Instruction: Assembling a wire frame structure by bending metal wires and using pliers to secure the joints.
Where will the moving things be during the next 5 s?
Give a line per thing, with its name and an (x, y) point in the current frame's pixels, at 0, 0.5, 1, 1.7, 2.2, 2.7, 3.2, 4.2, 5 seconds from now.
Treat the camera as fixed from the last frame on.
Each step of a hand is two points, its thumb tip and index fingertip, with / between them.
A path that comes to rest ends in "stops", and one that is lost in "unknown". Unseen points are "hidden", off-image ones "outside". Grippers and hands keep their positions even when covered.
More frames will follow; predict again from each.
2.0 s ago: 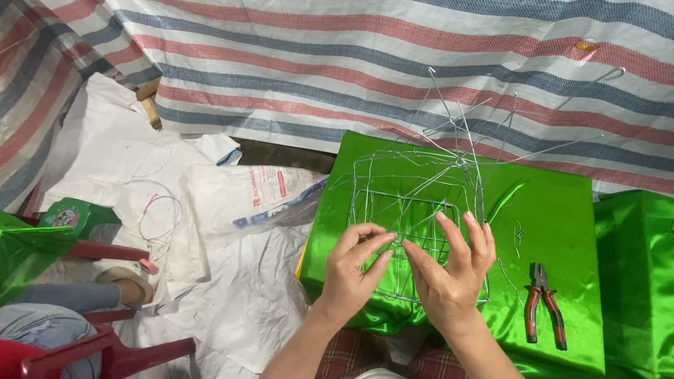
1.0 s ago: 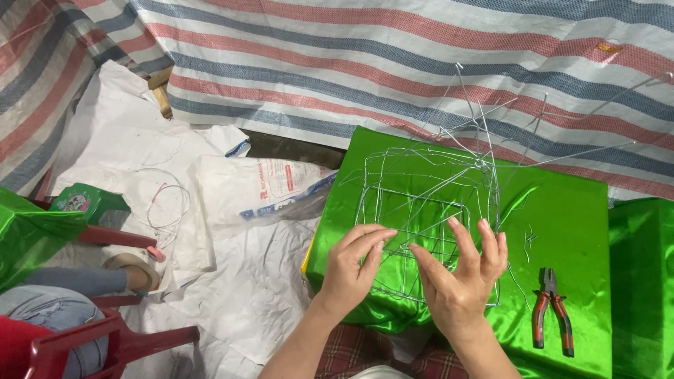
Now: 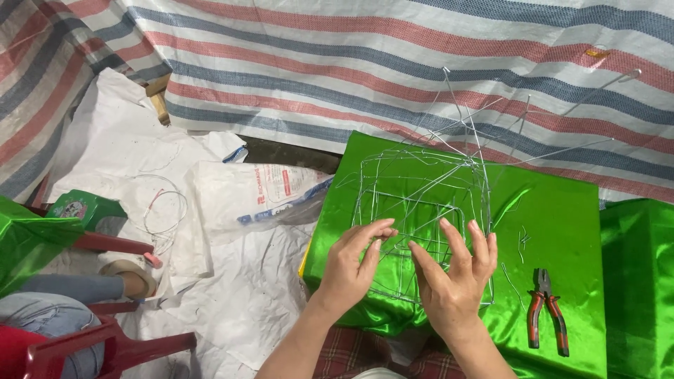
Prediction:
left hand: (379, 242)/(390, 219) (387, 251)/(391, 225) (398, 249)/(401, 233) (416, 227)/(412, 221) (392, 226)/(392, 219) (382, 222)/(384, 212) (417, 232)/(411, 193) (388, 213)/(395, 203) (370, 207)/(377, 200)
right hand: (412, 249)/(410, 242) (411, 250)/(410, 245) (408, 247)/(410, 244) (477, 262)/(491, 240) (464, 265)/(477, 247) (458, 266)/(474, 250) (462, 265)/(479, 249) (459, 272)/(473, 260) (461, 271)/(474, 262)

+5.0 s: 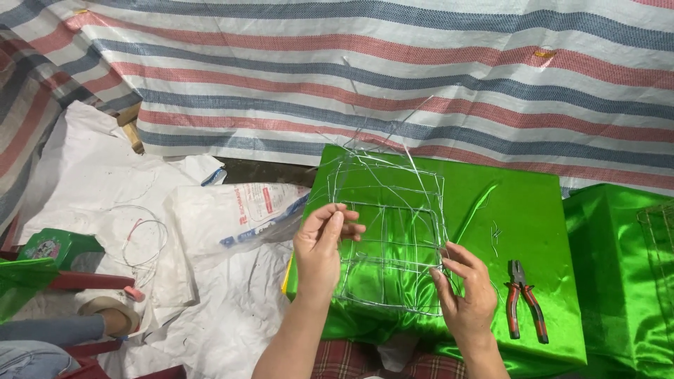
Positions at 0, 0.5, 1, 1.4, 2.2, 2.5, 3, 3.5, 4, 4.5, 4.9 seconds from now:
silver wire cage frame: (385, 223) (392, 230) (391, 234) (394, 226) (398, 231) (395, 235) (395, 241) (396, 240) (394, 234) stops
left hand: (340, 218)/(346, 210) (368, 225)/(370, 212) (379, 165)/(376, 131) (366, 161)/(365, 138) (359, 178)/(350, 158) (353, 176)/(339, 156) (378, 213)/(366, 180) (373, 254)/(369, 249) (368, 259)/(363, 249) (410, 255)/(406, 239) (401, 251)/(401, 245)
right hand: (436, 271)/(447, 261) (450, 276)/(455, 254) (410, 182)/(418, 148) (441, 181)/(440, 158) (474, 195)/(472, 178) (470, 196)/(470, 182) (440, 218)/(458, 184) (427, 243)/(430, 234) (412, 255)/(415, 252) (407, 265)/(409, 256) (404, 259)/(405, 256)

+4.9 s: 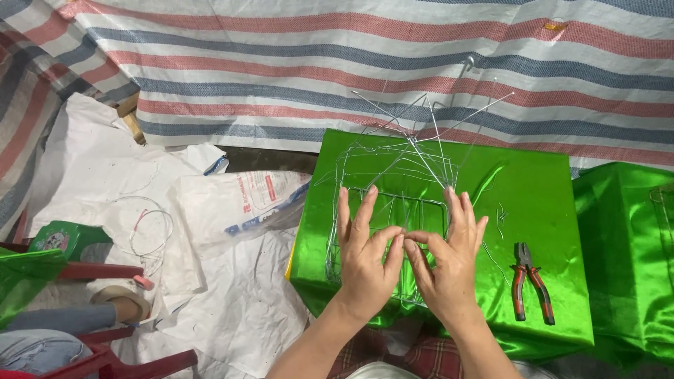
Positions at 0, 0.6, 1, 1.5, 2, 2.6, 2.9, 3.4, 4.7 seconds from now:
left hand: (402, 233)/(402, 227) (375, 222)/(373, 212) (370, 230)/(372, 220) (357, 254)/(352, 244) (357, 239)/(354, 230) (353, 237)/(351, 227) (351, 235)/(350, 226) (353, 233)/(351, 226) (319, 233)/(310, 190)
right hand: (406, 242)/(407, 238) (412, 247)/(413, 236) (416, 252)/(411, 239) (422, 255)/(427, 247) (425, 259)/(428, 251) (431, 264)/(459, 248) (431, 267)/(440, 259) (431, 265)/(441, 257) (449, 302)/(489, 265)

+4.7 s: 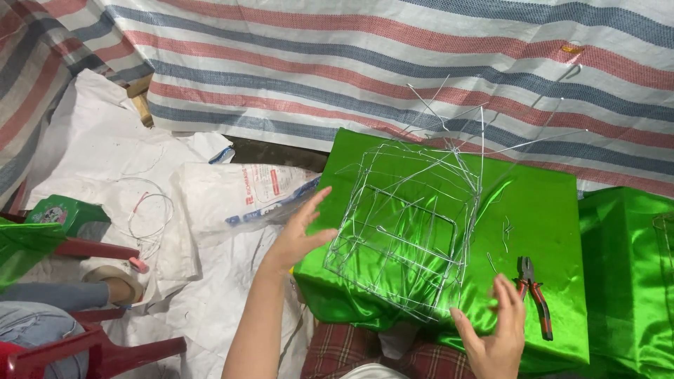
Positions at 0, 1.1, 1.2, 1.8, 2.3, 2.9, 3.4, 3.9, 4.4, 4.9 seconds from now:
silver wire cage frame: (408, 223) (392, 226) (391, 224) (396, 223) (399, 221) (403, 220) stops
left hand: (336, 230)/(327, 188) (412, 356)/(405, 275) (397, 353)/(396, 285) (441, 241)/(438, 199) (439, 243)/(447, 220) (438, 243)/(448, 222) (437, 244)/(443, 227) (438, 246)/(444, 227) (455, 241)/(459, 234) (453, 244)/(457, 237)
right hand: (455, 311)/(498, 278) (471, 211)/(470, 202) (475, 211)/(478, 196) (471, 241)/(466, 218) (462, 251)/(465, 227) (460, 252)/(456, 232) (452, 255)/(449, 240) (447, 259)/(446, 235) (453, 255)/(461, 240) (453, 253)/(458, 242)

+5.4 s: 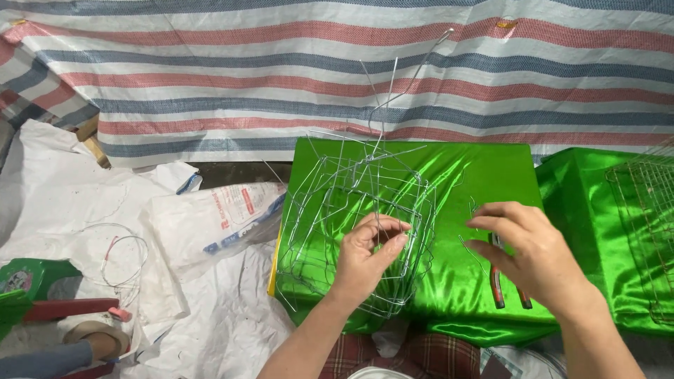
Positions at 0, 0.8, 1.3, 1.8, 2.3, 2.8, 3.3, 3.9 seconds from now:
red and black pliers: (504, 270) (503, 261) (508, 272) (481, 296) (458, 293) (452, 280) (442, 276) (429, 273)
left hand: (403, 240)/(407, 231) (411, 256)/(393, 211) (407, 254)/(393, 215) (410, 252)/(396, 220) (406, 255)/(399, 242) (407, 254)/(407, 246) (406, 259)/(403, 254) (405, 261)/(399, 257)
right hand: (469, 246)/(469, 223) (491, 276)/(514, 265) (521, 282)/(502, 275) (474, 309)/(461, 301) (465, 305)/(435, 289) (456, 294)/(438, 293) (447, 290)/(450, 297) (435, 284)/(439, 293)

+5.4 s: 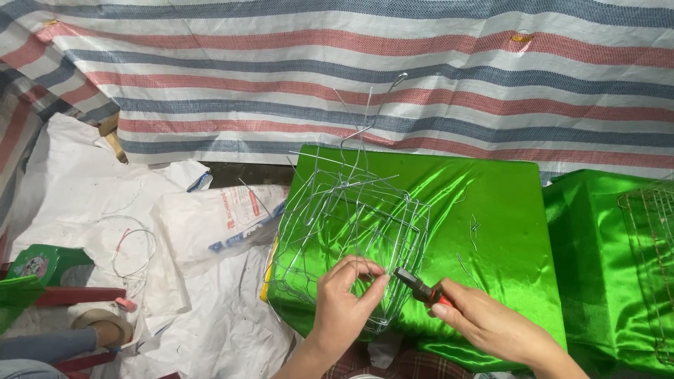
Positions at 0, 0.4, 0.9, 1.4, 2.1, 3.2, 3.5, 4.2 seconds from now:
red and black pliers: (430, 295) (448, 285) (449, 284) (425, 289) (408, 290) stops
right hand: (433, 311)/(444, 317) (450, 307)/(467, 293) (454, 310)/(465, 292) (435, 298)/(425, 310) (423, 303)/(403, 299) (416, 311)/(401, 306) stops

